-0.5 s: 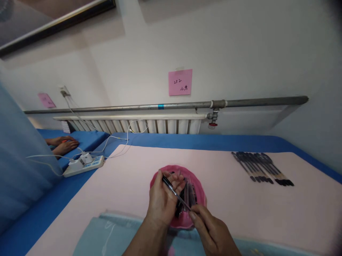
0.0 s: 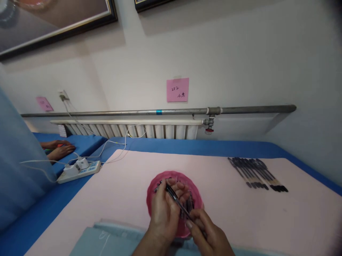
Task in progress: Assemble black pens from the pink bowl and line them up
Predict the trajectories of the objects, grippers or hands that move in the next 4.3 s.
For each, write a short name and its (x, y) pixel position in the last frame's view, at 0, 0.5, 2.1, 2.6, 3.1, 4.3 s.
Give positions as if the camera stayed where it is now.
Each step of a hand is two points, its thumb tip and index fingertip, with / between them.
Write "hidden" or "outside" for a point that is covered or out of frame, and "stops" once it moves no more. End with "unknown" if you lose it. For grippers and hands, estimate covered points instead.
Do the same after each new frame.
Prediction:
black capped pen: (180, 203) (180, 209) (237, 175) (236, 172) stops
right hand: (187, 219)/(186, 221) (188, 219)/(188, 225) (246, 192)/(239, 184) (252, 189)/(244, 187) (251, 184)/(248, 187) (212, 195)/(218, 203)

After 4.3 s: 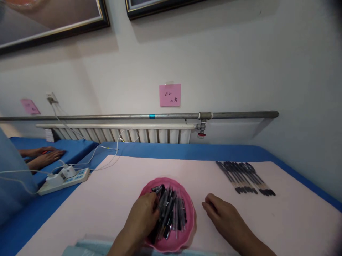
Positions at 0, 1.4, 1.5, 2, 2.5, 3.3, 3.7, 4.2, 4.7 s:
black pen with clear barrel: hidden (172, 210) (171, 206) (188, 218) (190, 214) (195, 215) (164, 196) (187, 189) (187, 168)
thin black ink refill: hidden hidden hidden (196, 208) (216, 197) (204, 204) hidden hidden hidden
left hand: (155, 208)/(159, 208) (168, 215)/(169, 215) (168, 212)/(169, 215) (198, 226)/(198, 227) (195, 219)/(199, 234) (192, 218)/(195, 229) (166, 190)/(172, 192) (147, 186)/(152, 180) (142, 210)/(149, 212)
right hand: (204, 202)/(209, 211) (204, 202)/(210, 210) (204, 200)/(211, 209) (195, 207)/(199, 215) (225, 188)/(225, 192) (206, 200)/(203, 205) (200, 204)/(196, 207) (180, 198)/(181, 201) (181, 174)/(180, 175)

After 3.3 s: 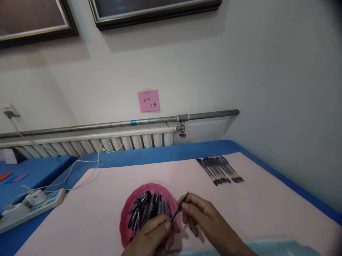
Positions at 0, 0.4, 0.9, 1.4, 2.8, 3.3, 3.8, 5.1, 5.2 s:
black pen with clear barrel: (174, 215) (145, 203) (161, 192) (163, 171) (131, 207) (131, 208) (134, 206) (161, 176) (161, 175)
left hand: (171, 219)/(177, 229) (146, 197)/(153, 197) (126, 196)/(132, 189) (126, 223)/(133, 224) (117, 189)/(118, 189) (119, 189)/(121, 189) (126, 190)/(127, 191) (125, 206)/(129, 206) (122, 206)/(127, 204)
right hand: (182, 199)/(181, 204) (179, 204)/(176, 208) (154, 203)/(157, 205) (157, 178)/(157, 180) (138, 219)/(139, 224) (139, 219)/(138, 225) (139, 211)/(140, 220) (159, 178)/(160, 183) (159, 178)/(160, 183)

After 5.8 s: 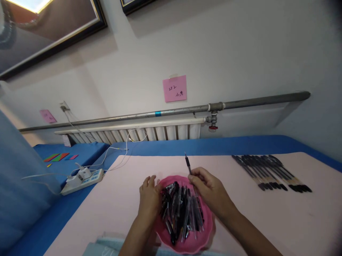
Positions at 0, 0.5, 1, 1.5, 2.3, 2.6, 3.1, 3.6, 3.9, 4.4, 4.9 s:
black pen with clear barrel: (190, 171) (189, 172) (188, 174) (166, 199) (167, 199) (166, 200) (167, 200) (167, 200) (166, 200) stops
left hand: (159, 191)/(163, 183) (163, 195)/(166, 192) (162, 187)/(165, 187) (153, 179)/(152, 176) (157, 181)/(155, 180) (154, 177)/(156, 178) (157, 178)/(159, 184) (158, 180)/(160, 183) stops
right hand: (189, 175)/(190, 179) (189, 176)/(190, 180) (187, 178)/(187, 183) (171, 206)/(173, 211) (171, 203)/(174, 210) (170, 204)/(172, 212) (171, 202)/(173, 210) (171, 203)/(172, 210) (170, 202)/(171, 210) (169, 203)/(171, 211) (166, 204)/(171, 210)

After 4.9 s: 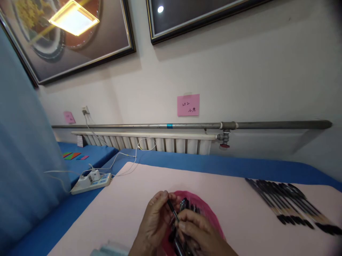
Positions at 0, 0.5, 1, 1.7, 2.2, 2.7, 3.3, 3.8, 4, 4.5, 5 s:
black pen with clear barrel: (176, 215) (150, 198) (154, 199) (160, 206) (160, 204) (155, 198) (161, 195) (165, 196) stops
left hand: (170, 192)/(172, 195) (150, 182)/(153, 182) (155, 185)/(158, 185) (167, 193)/(168, 197) (160, 191)/(164, 190) (153, 183)/(155, 182) (156, 187)/(155, 186) (162, 187)/(160, 188) (161, 187)/(161, 190) stops
right hand: (177, 219)/(181, 226) (202, 216)/(196, 220) (199, 209)/(193, 210) (207, 203)/(199, 203) (198, 207)/(192, 207) (182, 214)/(180, 212) (177, 211)/(177, 210) (186, 210)/(183, 206) (185, 208)/(183, 207) (184, 210)/(180, 208) (184, 212)/(183, 214)

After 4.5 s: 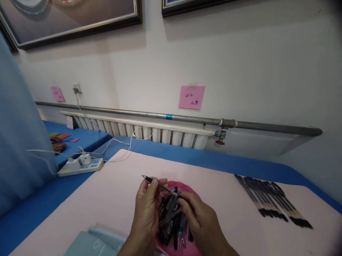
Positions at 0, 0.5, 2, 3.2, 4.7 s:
black pen with clear barrel: (161, 187) (162, 187) (151, 195) (166, 198) (245, 196)
black pen cap: hidden hidden (190, 192) (167, 177) (236, 181)
left hand: (158, 178)/(158, 180) (160, 178)/(158, 180) (155, 175)/(159, 177) (168, 183)/(173, 194) (146, 174)/(149, 174)
right hand: (179, 200)/(175, 198) (179, 202)/(177, 204) (185, 194)/(183, 196) (173, 208)/(175, 216) (248, 206)/(248, 212)

